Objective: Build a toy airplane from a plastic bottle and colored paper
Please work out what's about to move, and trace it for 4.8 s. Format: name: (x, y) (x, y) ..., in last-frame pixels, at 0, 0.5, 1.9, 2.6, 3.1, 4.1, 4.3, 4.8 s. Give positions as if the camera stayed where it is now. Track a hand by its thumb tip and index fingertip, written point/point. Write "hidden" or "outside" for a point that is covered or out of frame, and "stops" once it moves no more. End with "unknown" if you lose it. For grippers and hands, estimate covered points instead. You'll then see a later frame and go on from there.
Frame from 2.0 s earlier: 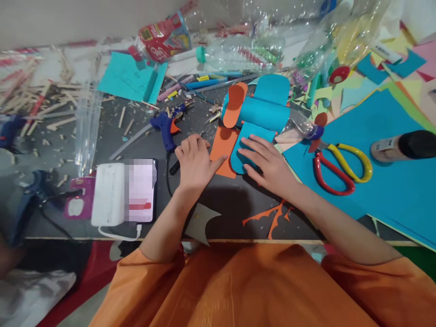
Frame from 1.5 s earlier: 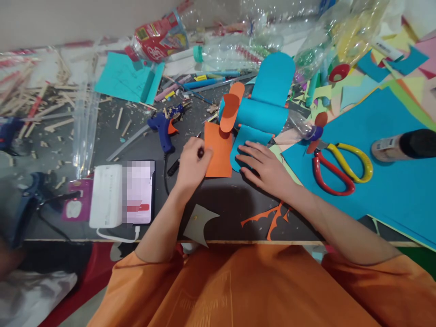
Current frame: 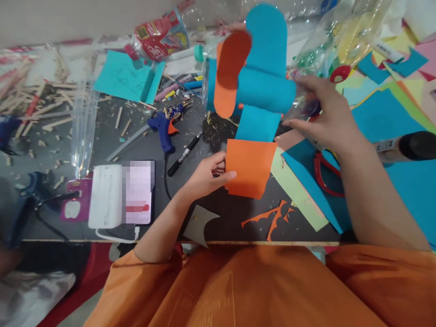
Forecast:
plastic bottle toy airplane with blue wings: (264, 91) (244, 116) stops
orange paper sheet: (249, 168) (243, 160) (259, 142) (242, 200) (243, 181) stops
left hand: (238, 175)/(240, 163) (235, 166)/(234, 159) (238, 162)/(229, 167) (240, 165)/(233, 170) (238, 164)/(235, 161) (233, 165)/(241, 163) (236, 160)/(239, 151) (238, 160)/(238, 159)
right hand: (279, 124)/(285, 83) (267, 130)/(262, 103) (276, 137)/(284, 139) (244, 176)/(250, 179) (249, 163)/(249, 160) (248, 162)/(244, 161) stops

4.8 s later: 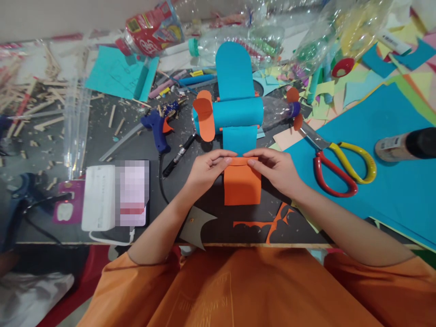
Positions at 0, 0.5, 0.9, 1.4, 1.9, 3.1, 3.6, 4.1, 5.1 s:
orange paper sheet: (243, 183) (247, 185) (248, 184) (247, 186) (248, 186) (246, 201) (238, 178) (239, 196) (239, 190)
left hand: (235, 159)/(236, 159) (239, 171)/(236, 159) (236, 169)/(237, 161) (234, 163)/(235, 165) (232, 163)/(233, 166) (233, 176)/(230, 184) (219, 158)/(215, 168) (235, 174)/(235, 181) (231, 170)/(231, 178)
right hand: (247, 161)/(242, 160) (245, 164)/(245, 166) (245, 163)/(246, 166) (245, 165)/(245, 167) (244, 165)/(245, 168) (244, 176)/(247, 180) (259, 151)/(258, 154) (242, 173)/(245, 177) (245, 167)/(252, 178)

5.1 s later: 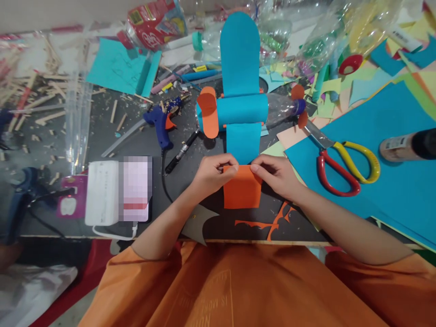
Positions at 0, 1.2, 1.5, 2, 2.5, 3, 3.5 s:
orange paper sheet: (242, 187) (247, 149) (257, 143) (255, 147) (254, 153) (244, 133) (230, 127)
left hand: (233, 167)/(233, 175) (215, 143)/(215, 141) (231, 156)/(233, 149) (232, 162)/(233, 154) (226, 160)/(226, 168) (243, 160)/(236, 164) (232, 159)/(229, 185)
right hand: (248, 165)/(255, 176) (253, 160)/(254, 159) (272, 139)/(270, 139) (274, 139)/(275, 136) (275, 140)/(277, 139) (251, 161)/(253, 167) (312, 160)/(314, 151)

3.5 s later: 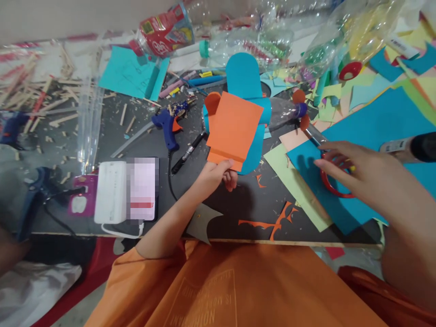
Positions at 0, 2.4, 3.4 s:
orange paper sheet: (234, 130) (248, 131) (250, 133)
scissors with red and yellow handles: (334, 161) (297, 202) (297, 200)
left hand: (237, 160)/(233, 185) (235, 151)/(231, 182) (236, 157)/(232, 183)
right hand: (314, 161)/(316, 153) (291, 203)/(282, 213) (287, 201)/(276, 203)

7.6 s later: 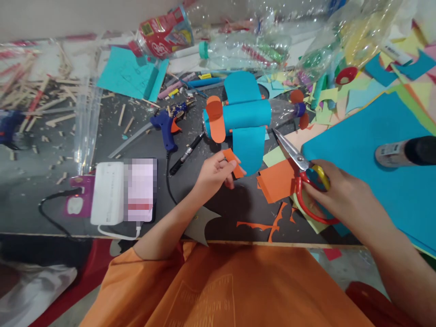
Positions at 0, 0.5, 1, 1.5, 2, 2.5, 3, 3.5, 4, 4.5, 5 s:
plastic bottle toy airplane with blue wings: (249, 114) (249, 114) (249, 114) (249, 114) (248, 107) (247, 121) (247, 129) (243, 128) stops
narrow orange paper strip: (234, 163) (230, 156) (238, 160) (239, 167) (303, 103) (309, 137) (271, 148) stops
scissors with red and yellow handles: (305, 175) (303, 194) (303, 170) (305, 176) stops
blue glue gun with orange trigger: (164, 124) (164, 124) (164, 124) (164, 124) (164, 124) (164, 124) (164, 124) (164, 121) (130, 100) (171, 139) (198, 138)
left hand: (239, 161)/(237, 164) (234, 155)/(235, 164) (242, 162)/(236, 160) (249, 166)/(242, 165) (213, 144)/(204, 126) (211, 146)/(200, 126) (210, 146)/(197, 125) (180, 132)/(165, 137) (159, 124)/(141, 111) (187, 151)/(185, 153) (208, 147)/(204, 154)
right hand: (304, 181)/(310, 164) (296, 196)/(298, 174) (300, 164)/(305, 152) (250, 169)/(248, 167) (298, 107)/(303, 105) (304, 156)/(307, 148) (274, 151)/(270, 147) (273, 153)/(271, 148) (274, 152)/(271, 151) stops

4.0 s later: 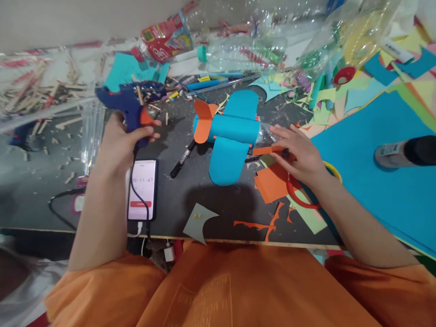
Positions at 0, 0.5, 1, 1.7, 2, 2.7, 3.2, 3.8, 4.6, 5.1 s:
narrow orange paper strip: (267, 151) (267, 151) (267, 151) (267, 151) (267, 151) (267, 151) (268, 151) (268, 150) (268, 150) (300, 135)
blue glue gun with orange trigger: (131, 104) (168, 141) (195, 140) (192, 140) (188, 139) (179, 138) (176, 139) (129, 117) (160, 125) (160, 125)
left hand: (159, 127)/(142, 114) (183, 153)/(182, 154) (204, 148)/(201, 155) (201, 150)/(195, 157) (197, 151)/(191, 159) (191, 149)/(182, 163) (191, 148)/(185, 157) (146, 133)/(137, 140) (144, 120)/(137, 126) (201, 134)/(196, 118)
right hand: (271, 153)/(268, 152) (273, 151)/(268, 153) (273, 152)/(268, 153) (273, 152)/(268, 153) (273, 152)/(268, 152) (272, 152)/(268, 153) (273, 152)/(268, 153) (272, 152)/(267, 152) (273, 152)/(267, 152) (296, 146)/(302, 135)

